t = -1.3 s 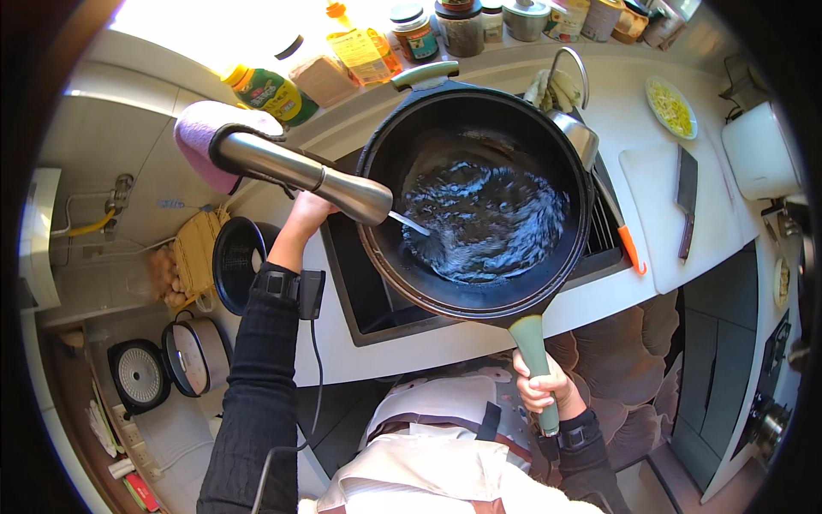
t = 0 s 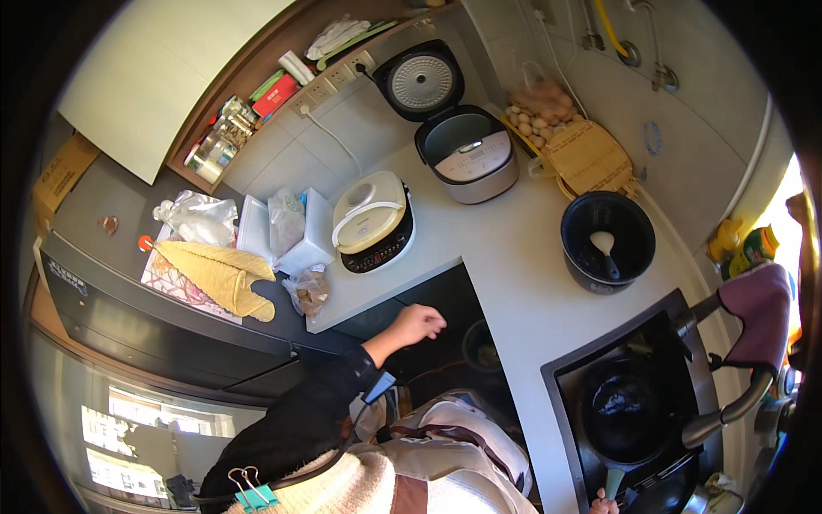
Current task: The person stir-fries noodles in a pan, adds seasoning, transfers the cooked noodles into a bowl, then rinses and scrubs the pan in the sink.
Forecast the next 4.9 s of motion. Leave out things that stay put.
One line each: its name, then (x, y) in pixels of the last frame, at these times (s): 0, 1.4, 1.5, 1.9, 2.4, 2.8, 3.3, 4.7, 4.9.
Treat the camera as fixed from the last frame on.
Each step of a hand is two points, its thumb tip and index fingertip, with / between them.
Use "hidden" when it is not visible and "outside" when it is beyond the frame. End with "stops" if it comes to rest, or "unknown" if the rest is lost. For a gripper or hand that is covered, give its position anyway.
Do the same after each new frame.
blue-grey dishcloth: hidden (628, 496) (628, 493) (634, 509) (651, 447) (609, 373) (628, 419) (590, 422) (594, 445)
left hand: (439, 322)/(442, 323) (422, 251)/(426, 242) (474, 294)/(482, 284) (599, 479)/(617, 475) (642, 443)/(652, 429) (601, 382)/(610, 374) (641, 435)/(633, 434) (583, 433)/(577, 425) (594, 446)/(585, 447)
right hand: (604, 487)/(596, 487) outside (612, 513)/(620, 509) outside outside outside/(594, 512) stops

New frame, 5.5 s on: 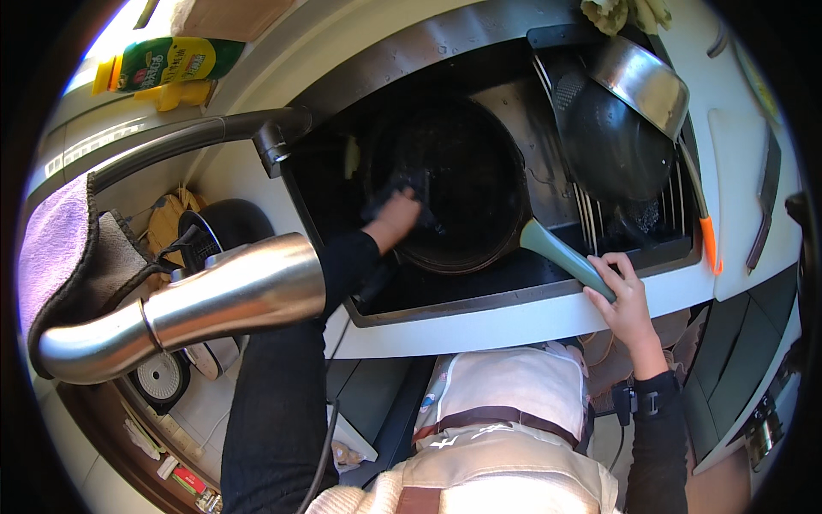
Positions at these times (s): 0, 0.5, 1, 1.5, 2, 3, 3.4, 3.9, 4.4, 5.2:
blue-grey dishcloth: (405, 195) (419, 130) (493, 160) (476, 232) (429, 175) (462, 239) (508, 176) (475, 260) (515, 207) (482, 203)
left hand: (406, 215)/(413, 212) (417, 153)/(425, 143) (475, 164)/(493, 151) (469, 238)/(477, 232) (421, 175)/(419, 163) (461, 238)/(470, 225) (510, 203)/(511, 186) (465, 272)/(472, 261) (530, 243)/(527, 230) (482, 222)/(487, 215)

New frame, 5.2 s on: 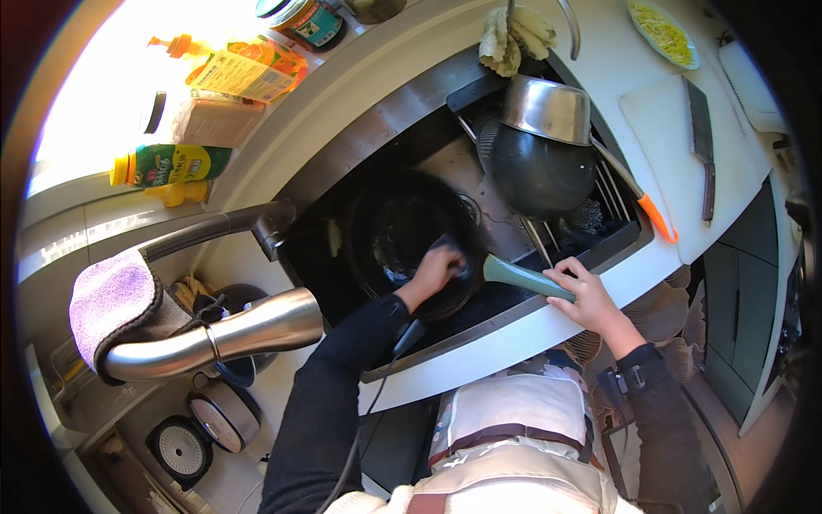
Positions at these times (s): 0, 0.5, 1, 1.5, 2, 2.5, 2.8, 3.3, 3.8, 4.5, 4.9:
black wok with green handle: (414, 244) (413, 247) (413, 253) (386, 280) (375, 316) (457, 244) (489, 212) (537, 174) (541, 153) (523, 163) (519, 182)
blue-grey dishcloth: (452, 254) (372, 269) (442, 266) (368, 297) (337, 267) (327, 249) (402, 238) (417, 248) (432, 249) (417, 255) (424, 257)
left hand: (456, 272)/(459, 264) (389, 287)/(397, 279) (440, 270)/(440, 252) (353, 307)/(347, 290) (344, 277)/(291, 250) (327, 258)/(300, 228) (402, 249)/(396, 231) (417, 256)/(408, 236) (413, 234)/(412, 240) (435, 247)/(427, 246) (427, 234)/(429, 240)
right hand: (553, 300)/(548, 274) (553, 300)/(549, 274) (538, 303)/(540, 274) (487, 315)/(494, 322) (511, 429)/(519, 420) (533, 428)/(543, 411) (554, 425)/(562, 407) (583, 413)/(591, 394) (599, 410)/(604, 390) (598, 413)/(602, 393) (594, 418)/(599, 399)

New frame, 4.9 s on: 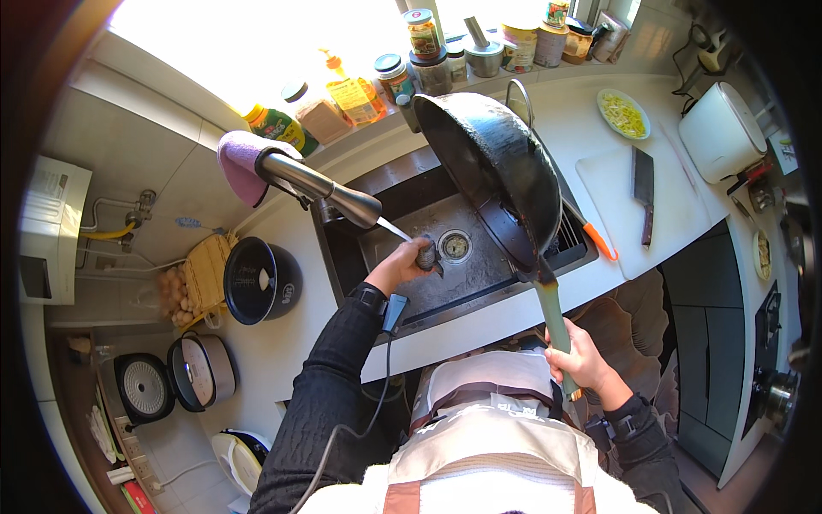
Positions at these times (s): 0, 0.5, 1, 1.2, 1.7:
black wok with green handle: (491, 180) (490, 182) (495, 174) (500, 170) (502, 166)

